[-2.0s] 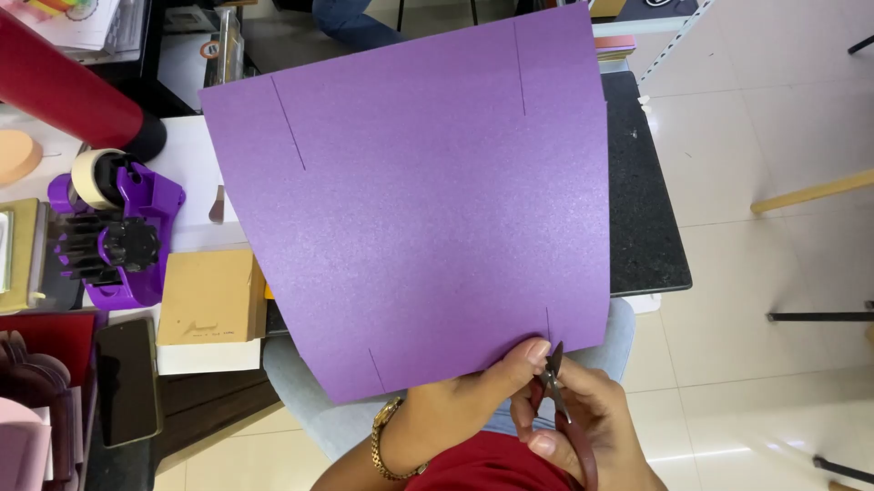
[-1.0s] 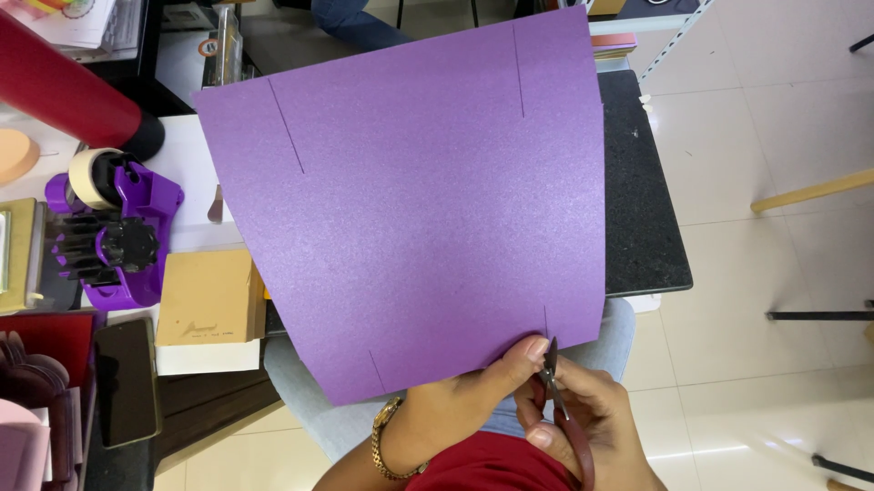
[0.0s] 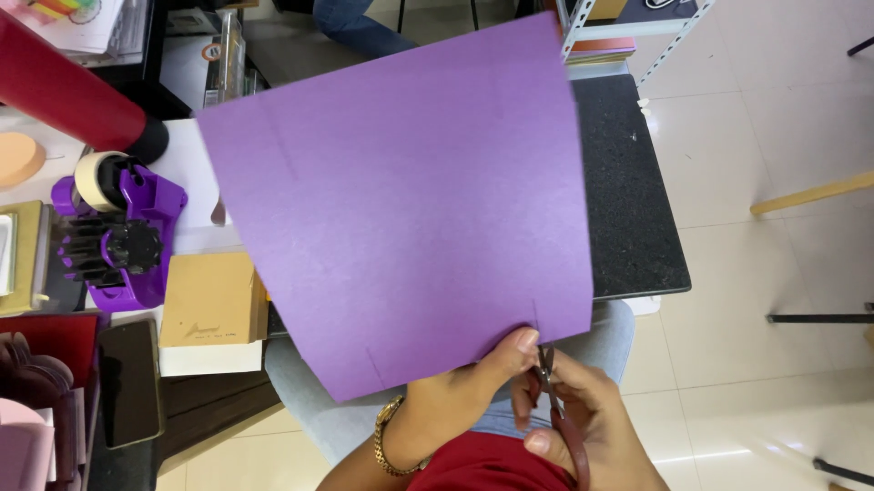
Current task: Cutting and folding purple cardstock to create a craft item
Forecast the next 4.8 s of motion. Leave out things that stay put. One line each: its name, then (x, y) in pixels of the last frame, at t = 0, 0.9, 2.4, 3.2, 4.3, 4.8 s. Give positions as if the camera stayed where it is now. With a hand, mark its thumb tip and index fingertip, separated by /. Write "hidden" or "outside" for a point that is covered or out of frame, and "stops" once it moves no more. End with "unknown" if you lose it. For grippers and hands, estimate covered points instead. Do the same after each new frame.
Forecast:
purple cardstock sheet with slits: (410, 215) (454, 231) (476, 195) (554, 196) (532, 189) (528, 189)
red-handled scissors: (546, 385) (658, 343) (548, 383) (531, 402) (524, 418) (525, 417)
left hand: (529, 338)/(517, 365) (546, 367)/(548, 381) (495, 328)/(485, 323) (498, 323)/(470, 305) (473, 319)/(449, 270) (468, 320)/(447, 284)
right hand: (526, 434)/(502, 354) (573, 370)/(597, 337) (524, 422)/(507, 374) (507, 450)/(487, 407) (499, 468)/(493, 429) (499, 465)/(494, 427)

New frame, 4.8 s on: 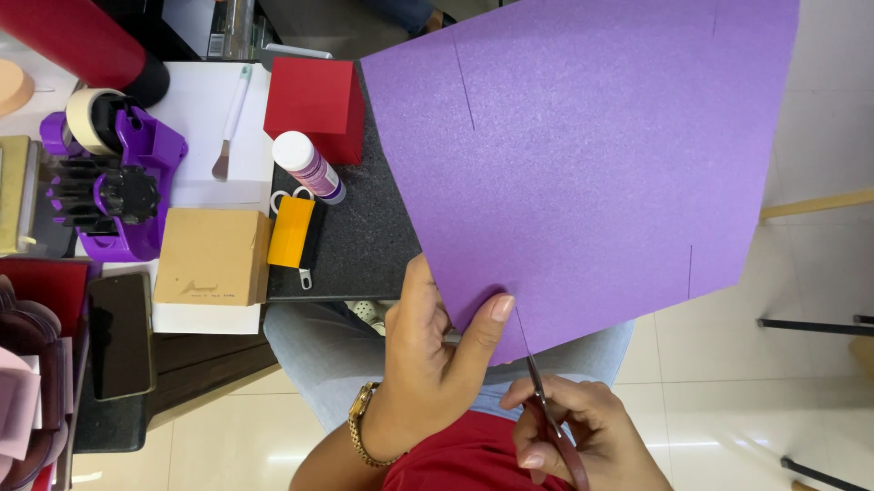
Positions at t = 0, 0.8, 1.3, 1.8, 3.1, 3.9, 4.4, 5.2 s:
purple cardstock sheet with slits: (584, 164) (580, 168) (556, 159) (609, 192) (411, 204) (398, 206) (138, 237) (121, 356)
red-handled scissors: (544, 406) (544, 405) (574, 426) (770, 351) (559, 390) (556, 390) (533, 293) (474, 212)
stack of paper sheets with pale yellow top: (445, 232) (445, 232) (445, 232) (445, 232) (445, 232) (445, 232) (445, 232) (436, 177)
left hand: (501, 303)/(479, 262) (500, 306)/(472, 284) (479, 295)/(448, 238) (490, 486)/(564, 366) (540, 339)/(504, 356) (530, 333)/(523, 345) (330, 301)/(277, 271) (283, 359)/(298, 341)
right hand: (514, 453)/(508, 413) (512, 447)/(513, 415) (554, 472)/(518, 393) (673, 331)/(720, 324) (524, 425)/(519, 384) (515, 420)/(520, 395) (529, 308)/(533, 283) (451, 231)/(479, 203)

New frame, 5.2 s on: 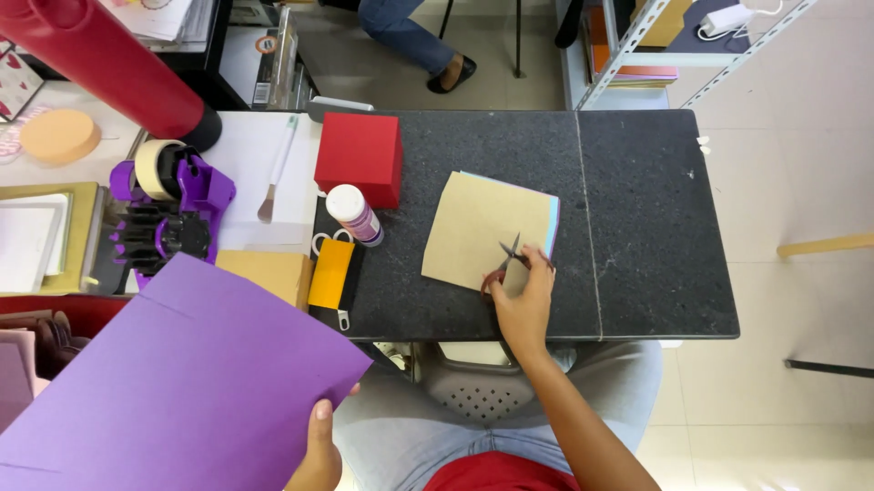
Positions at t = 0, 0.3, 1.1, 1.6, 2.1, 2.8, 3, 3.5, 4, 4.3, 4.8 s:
purple cardstock sheet with slits: (184, 402) (147, 438) (397, 342) (422, 352) (448, 354) (462, 335) (390, 322) (347, 325) (329, 319) (320, 352) (309, 353)
red-handled scissors: (515, 259) (506, 204) (532, 210) (532, 210) (532, 210) (532, 210) (532, 210) (529, 210) (603, 287) (592, 438) (605, 462)
stack of paper sheets with pale yellow top: (489, 232) (461, 186) (484, 192) stops
left hand: (333, 406)/(346, 387) (303, 426)/(330, 411) (456, 396)/(437, 399) (491, 434)/(446, 429) (504, 441)/(473, 398) (483, 409)/(469, 379) (446, 382)/(406, 365) (448, 375)/(453, 373) (476, 384)/(469, 377) (505, 412)/(475, 382) (513, 432)/(474, 402)
right hand: (492, 277)/(519, 250) (497, 215)/(516, 192) (554, 239)/(561, 228) (555, 237)/(560, 228) (625, 322)/(595, 296) (610, 336)/(624, 320) (581, 254)/(581, 242) (529, 220)/(543, 211) (601, 281)/(571, 287) (602, 490)/(556, 457) outside/(543, 469)

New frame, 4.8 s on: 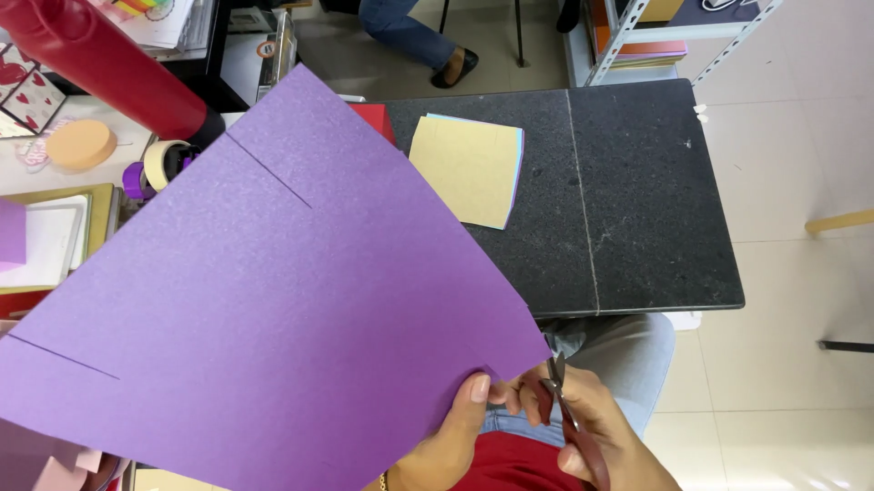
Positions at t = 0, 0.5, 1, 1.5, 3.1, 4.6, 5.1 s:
purple cardstock sheet with slits: (287, 314) (282, 314) (280, 313) (284, 317) (375, 293) hidden hidden
red-handled scissors: (560, 398) (560, 398) (559, 397) (560, 386) (592, 395) (638, 372) (642, 366)
left hand: (484, 384)/(449, 359) (489, 383)/(495, 389) (486, 382)/(492, 392) (487, 384)/(495, 394) (518, 393)/(514, 391) unknown
right hand: (574, 454)/(514, 419) (566, 460)/(525, 426) (558, 445)/(543, 428) (562, 438)/(545, 421) (578, 420)/(560, 420) (634, 410)/(575, 373) (636, 402)/(569, 364)

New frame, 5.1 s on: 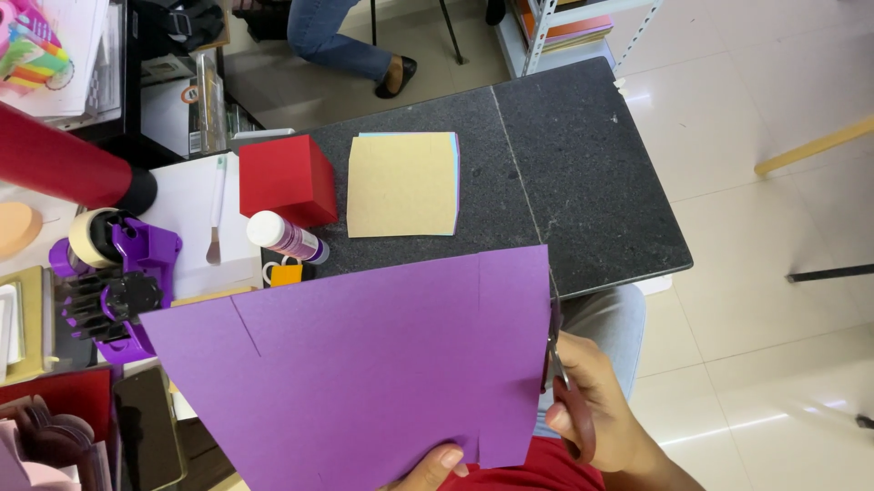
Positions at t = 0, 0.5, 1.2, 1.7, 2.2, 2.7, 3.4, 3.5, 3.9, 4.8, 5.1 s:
purple cardstock sheet with slits: hidden (361, 393) (441, 373) (399, 341) (373, 356) (373, 359) (378, 348) (382, 324) (415, 272) (459, 277) (464, 352)
red-handled scissors: (559, 368) (605, 330) (675, 334) (605, 312) (559, 385) (559, 388) (555, 356) (576, 323) (585, 339) (592, 310) (590, 310)
right hand: (556, 407)/(505, 372) (594, 396)/(549, 359) (551, 352)/(601, 319) (578, 345)/(561, 326) (529, 406)/(552, 404) (534, 412)/(558, 408) (536, 376)/(555, 391) (566, 351)/(560, 356) (533, 362)/(547, 371) (543, 343)/(572, 345) (547, 366)/(555, 354)

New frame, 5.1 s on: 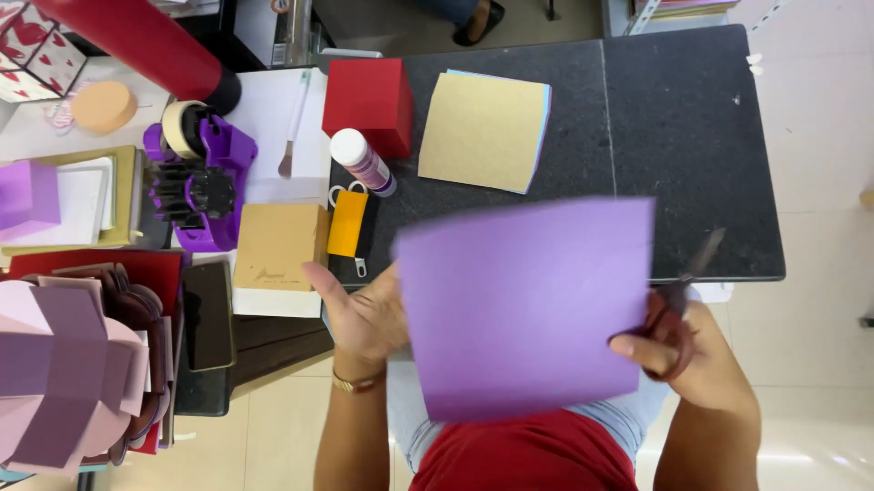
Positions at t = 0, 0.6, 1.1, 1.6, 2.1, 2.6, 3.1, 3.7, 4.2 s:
purple cardstock sheet with slits: (526, 311) (502, 316) (436, 273) (427, 264) (443, 270) (441, 275) (439, 273) (443, 282) (522, 264)
red-handled scissors: (679, 296) (721, 264) (596, 353) (594, 352) (601, 354) (602, 353) (602, 352) (670, 204) (676, 193)
left hand: (308, 272)/(446, 238) (429, 312)/(441, 276) (362, 309)/(344, 266) (357, 304)/(338, 261) (368, 307)/(348, 262) (370, 315)/(352, 271) (370, 314)/(351, 272) (370, 321)/(358, 283) (465, 266)/(461, 233)
right hand: (615, 343)/(625, 333) (665, 287)/(662, 299) (610, 405)/(570, 393) (611, 404)/(562, 389) (613, 396)/(563, 381) (614, 391)/(569, 386) (606, 383)/(576, 390) (666, 226)/(669, 226) (663, 231)/(636, 213)

